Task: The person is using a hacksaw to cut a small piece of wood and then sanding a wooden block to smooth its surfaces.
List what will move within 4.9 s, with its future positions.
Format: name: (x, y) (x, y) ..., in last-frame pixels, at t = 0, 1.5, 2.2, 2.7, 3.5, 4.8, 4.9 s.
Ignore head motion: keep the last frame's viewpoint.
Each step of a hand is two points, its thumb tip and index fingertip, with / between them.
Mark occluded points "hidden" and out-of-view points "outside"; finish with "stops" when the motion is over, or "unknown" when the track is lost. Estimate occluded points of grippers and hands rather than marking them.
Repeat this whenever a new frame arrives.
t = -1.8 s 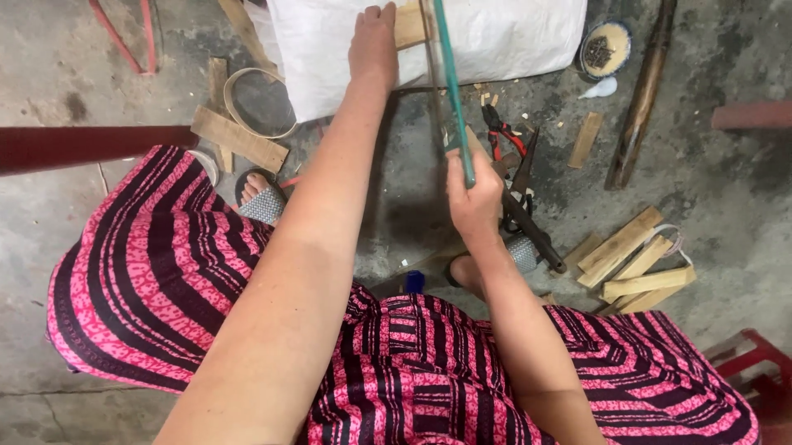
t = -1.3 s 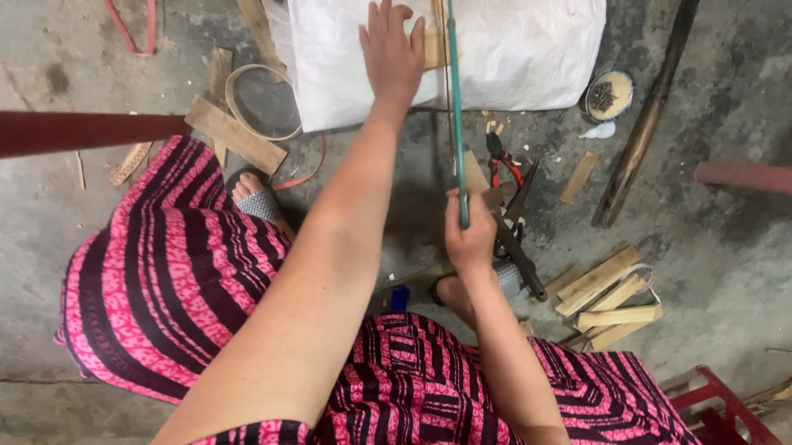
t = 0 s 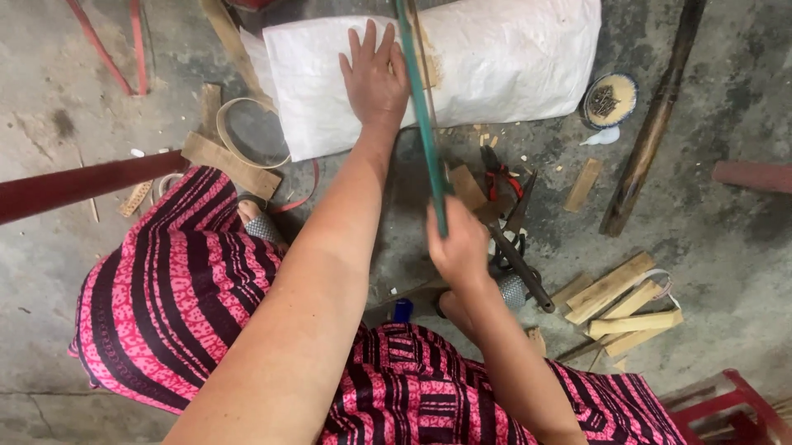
teal hacksaw: (422, 117) (432, 133) (424, 128) (428, 148) (451, 148) (437, 145) (441, 139)
small wooden block: (418, 72) (419, 67) (420, 67) (426, 87) (421, 84) stops
left hand: (397, 48)/(393, 26) (396, 48)/(393, 29) (402, 54)/(400, 32) (408, 71)/(406, 45) (408, 67)/(408, 44) (406, 62)/(410, 40) (406, 61)/(408, 43)
right hand: (431, 215)/(436, 200) (446, 228)/(452, 217) (434, 220)/(439, 213) (432, 241)/(438, 229) (448, 237)/(448, 230) (436, 221)/(442, 208) (442, 215)/(449, 203)

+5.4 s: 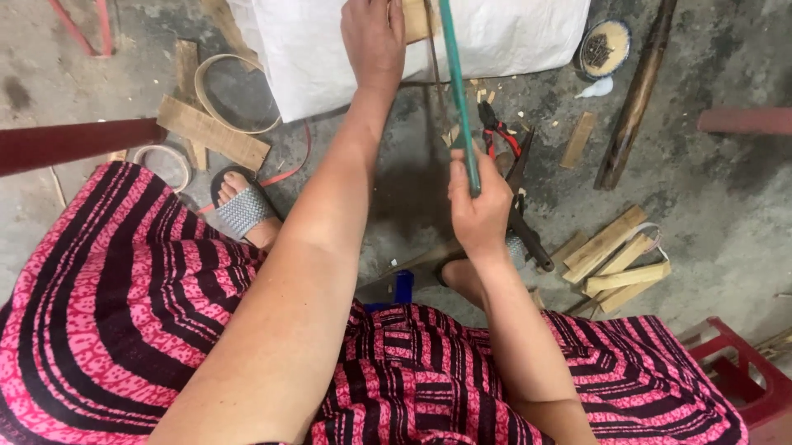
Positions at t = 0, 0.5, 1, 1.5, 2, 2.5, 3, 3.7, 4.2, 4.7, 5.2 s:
teal hacksaw: (457, 89) (482, 96) (459, 93) (497, 83) (554, 123) (509, 103) (438, 77) (414, 79) (410, 85) (412, 65) (413, 77)
small wooden block: (413, 20) (415, 3) outside outside (396, 34) (411, 20) (401, 30) (402, 30) (407, 34) (405, 47) (405, 39)
left hand: (398, 2)/outside (396, 5)/outside outside/(398, 10) (382, 11)/(380, 6) (369, 65)/(379, 40) (392, 8)/outside (381, 13)/(392, 7) (392, 11)/outside (388, 7)/outside (400, 13)/outside (387, 7)/outside
right hand: (457, 169)/(457, 152) (480, 175)/(472, 164) (451, 180)/(453, 170) (486, 159)/(477, 150) (528, 200)/(528, 185) (491, 190)/(492, 176) (441, 162)/(447, 152) (425, 177)/(433, 168) (422, 182)/(428, 170) (419, 162)/(429, 153) (421, 176)/(427, 158)

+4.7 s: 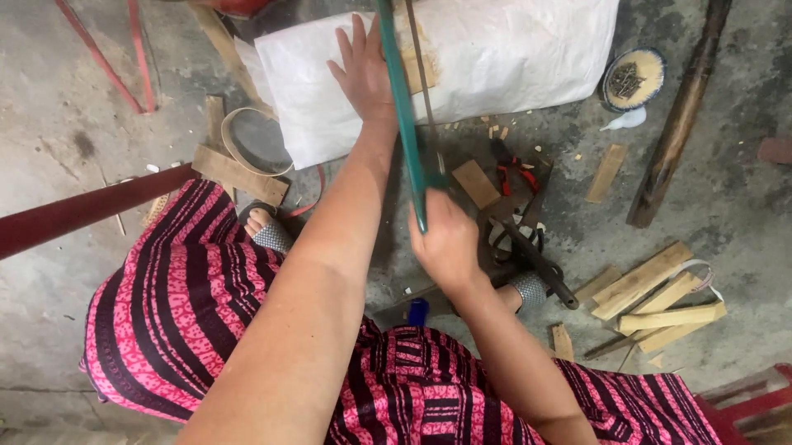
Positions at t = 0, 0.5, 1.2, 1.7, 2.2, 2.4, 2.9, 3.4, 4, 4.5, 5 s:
teal hacksaw: (403, 111) (406, 122) (406, 127) (405, 122) (397, 96) (415, 126) (403, 96) (410, 115) (404, 102) (416, 119) (418, 121)
small wooden block: (415, 73) (414, 65) (414, 65) (414, 56) (414, 61) (417, 60) (415, 56) (415, 54) (417, 53) stops
left hand: (405, 41)/(380, 14) (393, 36)/(377, 7) (392, 34)/(378, 4) (399, 28)/(381, 3) (402, 31)/(382, 4) (401, 28)/(384, 3) (393, 26)/outside (410, 21)/outside (400, 21)/outside (400, 18)/outside (389, 30)/(389, 4)
right hand: (415, 207)/(426, 198) (419, 219)/(425, 202) (423, 227)/(424, 221) (415, 218)/(422, 204) (408, 165)/(417, 165) (428, 225)/(435, 216) (417, 175)/(422, 168) (426, 207)/(431, 197) (417, 179)/(422, 167) (429, 214)/(436, 208) (430, 205)/(435, 197)

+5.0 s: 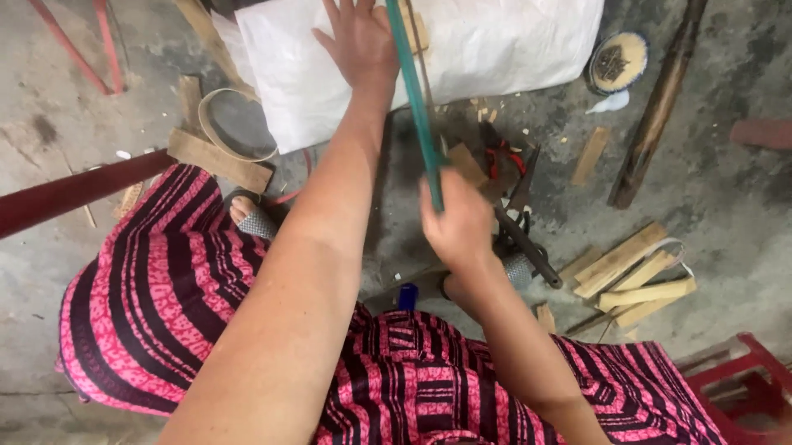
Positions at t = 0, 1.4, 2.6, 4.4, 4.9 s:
teal hacksaw: (416, 101) (395, 89) (482, 106) (418, 13) (429, 48)
small wooden block: (410, 35) (412, 38) (419, 56) (349, 72) (349, 72)
left hand: (379, 13)/outside (383, 11)/outside (391, 28)/outside (72, 283)/(62, 285) (293, 311)/(262, 302)
right hand: (426, 187)/(431, 179) (410, 173)/(418, 163) (477, 169)/(464, 163) (441, 175)/(446, 151) (442, 174)/(446, 153)

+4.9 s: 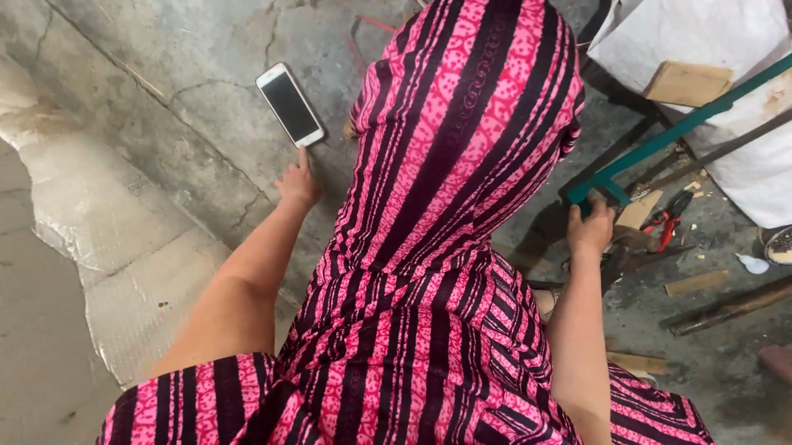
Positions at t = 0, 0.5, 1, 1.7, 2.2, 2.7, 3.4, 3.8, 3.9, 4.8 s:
teal hacksaw: (687, 126) (685, 122) (688, 125) (691, 114) (734, 148) outside outside (764, 98) (760, 89) (758, 89)
small wooden block: (688, 84) (688, 84) (688, 84) (688, 84) (688, 84) (683, 24) (741, 19) (721, 29) (713, 34) (722, 28)
left hand: (320, 182)/(302, 147) (315, 182)/(305, 144) (344, 178)/(330, 137) (386, 127)/(379, 98) outside (666, 6)/outside (707, 8)/(713, 6) (677, 24)/(672, 26) (676, 25)/(670, 26) (675, 26)/(680, 21)
right hand: (573, 206)/(589, 196) (574, 206)/(590, 198) (571, 202)/(591, 194) (592, 194)/(610, 193) (669, 193)/(667, 194) outside (719, 211)/(705, 211) (696, 148)/(683, 164) (696, 140)/(688, 142) (688, 139)/(686, 147)

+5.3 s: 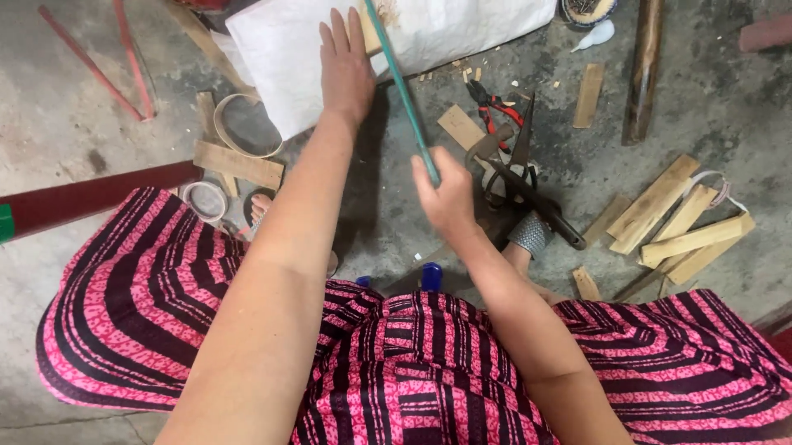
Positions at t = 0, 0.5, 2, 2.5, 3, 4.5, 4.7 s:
teal hacksaw: (401, 87) (406, 93) (377, 99) (365, 85) (352, 69) stops
small wooden block: (369, 32) (367, 49) (375, 56) (372, 53) (375, 59) (375, 54) (378, 52)
left hand: (363, 62)/(352, 18) (342, 27)/(327, 9) (347, 47)/(336, 10) (352, 43)/(338, 13) (350, 51)/(335, 14) (345, 33)/(335, 9) (344, 42)/(331, 8)
right hand: (417, 165)/(423, 170) (425, 178)/(428, 180) (407, 180)/(411, 189) (394, 158)/(400, 162) (369, 136)/(375, 127) (364, 112)/(371, 107) (364, 116)/(373, 107)

